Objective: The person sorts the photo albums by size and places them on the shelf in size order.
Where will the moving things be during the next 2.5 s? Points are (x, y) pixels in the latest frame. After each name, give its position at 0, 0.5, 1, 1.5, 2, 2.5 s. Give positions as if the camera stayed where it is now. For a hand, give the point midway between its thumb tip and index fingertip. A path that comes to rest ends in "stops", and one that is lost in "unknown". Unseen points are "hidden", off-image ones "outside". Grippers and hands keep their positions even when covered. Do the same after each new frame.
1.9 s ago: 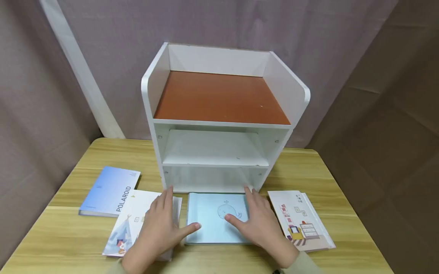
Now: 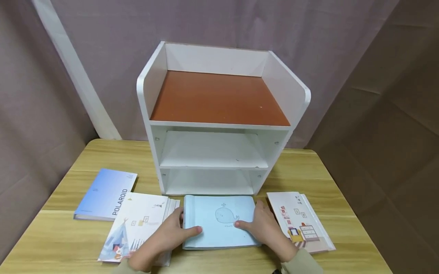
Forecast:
light blue whale photo album: (220, 221) (220, 223) (219, 223) (219, 217) (214, 212) (210, 207)
left hand: (203, 217) (204, 218) (200, 215) (199, 207) (193, 202) (183, 200)
right hand: (255, 209) (254, 206) (253, 205) (253, 202) (252, 204) (248, 215)

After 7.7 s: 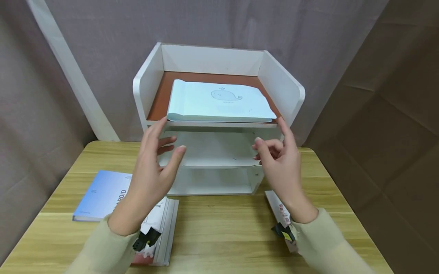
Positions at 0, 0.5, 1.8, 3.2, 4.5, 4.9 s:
white photo album with tent picture: (156, 228) (156, 228) (144, 226) (157, 230) (185, 224) (185, 217)
left hand: (185, 135) (181, 173) (145, 215) (156, 212) (171, 206) (171, 203)
right hand: (273, 129) (234, 173) (191, 216) (191, 219) (208, 206) (210, 202)

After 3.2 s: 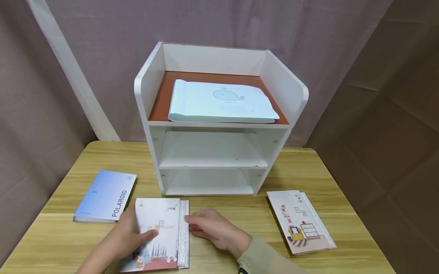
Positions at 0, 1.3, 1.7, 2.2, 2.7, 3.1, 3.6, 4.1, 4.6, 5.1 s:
white photo album with tent picture: (158, 231) (186, 225) (187, 219) (189, 212) (193, 199) (195, 196) (195, 194) (197, 191) (195, 182) (192, 173)
left hand: (157, 213) (172, 207) (172, 204) (177, 203) (188, 209) (190, 208) (189, 206) (189, 203) (189, 194) (185, 187)
right hand: (193, 220) (210, 207) (211, 203) (215, 198) (220, 188) (222, 185) (224, 182) (225, 182) (221, 189) (217, 196)

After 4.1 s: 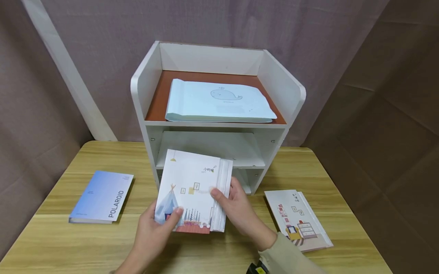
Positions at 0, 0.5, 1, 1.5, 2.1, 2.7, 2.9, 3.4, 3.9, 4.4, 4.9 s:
white photo album with tent picture: (195, 191) (192, 182) (189, 173) (189, 169) (187, 163) (186, 157) (186, 155) (186, 152) (186, 147) stops
left hand: (187, 203) (187, 194) (183, 187) (181, 181) (182, 182) (180, 178) (180, 175) (179, 172) (176, 170) (175, 169) (179, 174)
right hand: (222, 182) (219, 189) (215, 196) (215, 192) (214, 184) (213, 179) (214, 179) (217, 176) (218, 174) (218, 173) (224, 177)

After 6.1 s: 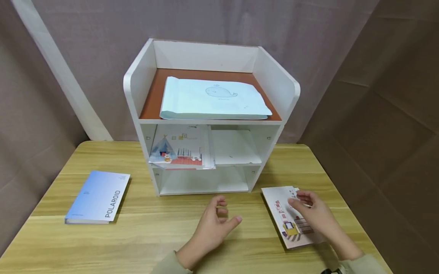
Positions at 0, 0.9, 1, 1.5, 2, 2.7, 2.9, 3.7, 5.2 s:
white photo album with armchair and dresser picture: (294, 216) (294, 216) (294, 216) (292, 216) (288, 219) (275, 215) (270, 210) (254, 199) (234, 179)
left hand: (241, 206) (270, 218) (274, 219) (287, 224) (280, 227) (265, 226) (260, 220) (252, 209) (236, 191)
right hand: (299, 194) (309, 201) (309, 202) (310, 203) (307, 207) (292, 199) (289, 196) (276, 188) (258, 190)

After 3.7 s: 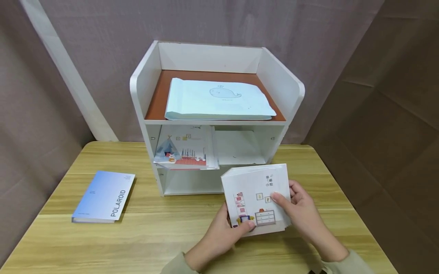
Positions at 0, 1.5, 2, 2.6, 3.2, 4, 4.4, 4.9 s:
white photo album with armchair and dresser picture: (258, 199) (237, 180) (239, 161) (237, 153) (236, 151) (235, 144) stops
left hand: (256, 210) (240, 191) (236, 179) (235, 174) (234, 173) (233, 165) (232, 165) (221, 174)
right hand: (280, 189) (262, 191) (261, 175) (260, 165) (259, 177) (256, 166) (257, 166) (253, 177)

